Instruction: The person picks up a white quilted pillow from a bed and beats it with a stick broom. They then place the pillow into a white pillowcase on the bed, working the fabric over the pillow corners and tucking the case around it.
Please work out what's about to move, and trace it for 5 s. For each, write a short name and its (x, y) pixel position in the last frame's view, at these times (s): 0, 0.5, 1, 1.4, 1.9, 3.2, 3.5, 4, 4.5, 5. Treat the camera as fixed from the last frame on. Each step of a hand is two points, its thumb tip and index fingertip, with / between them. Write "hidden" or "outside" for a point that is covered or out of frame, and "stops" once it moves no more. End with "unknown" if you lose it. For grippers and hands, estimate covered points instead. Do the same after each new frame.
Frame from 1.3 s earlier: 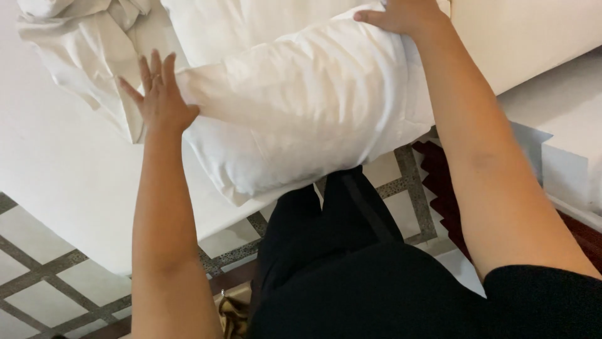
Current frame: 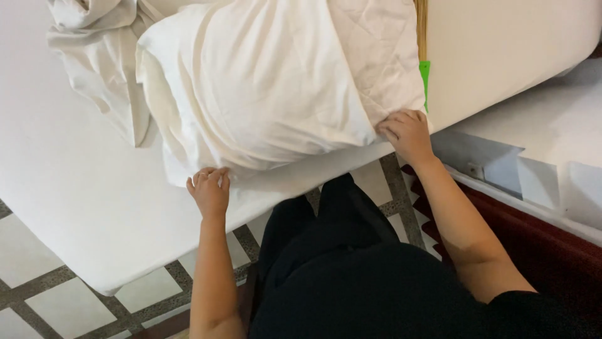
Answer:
white quilted pillow: (301, 80) (301, 74) (298, 70) (294, 73) (285, 79) (253, 102) (252, 109) (277, 90) stops
white pillowcase: (259, 85) (248, 83) (247, 82) (269, 83) (272, 86) (248, 104) (247, 112) (272, 92) (268, 99) (264, 96)
left hand: (227, 178)/(225, 172) (316, 112)/(297, 94) (338, 85)/(334, 86) (373, 92)/(369, 93) (212, 110)/(208, 116) (203, 160)/(212, 136) (201, 150)/(208, 134) (285, 149)/(289, 143) (281, 142)/(288, 135) (245, 172)/(243, 168)
right hand: (382, 128)/(384, 123) (313, 53)/(318, 50) (313, 13)/(330, 20) (396, 23)/(411, 31) (379, 16)/(392, 14) (233, 131)/(227, 130) (233, 143)/(213, 133) (250, 140)/(236, 139) (270, 120)/(258, 122) (296, 102)/(286, 107)

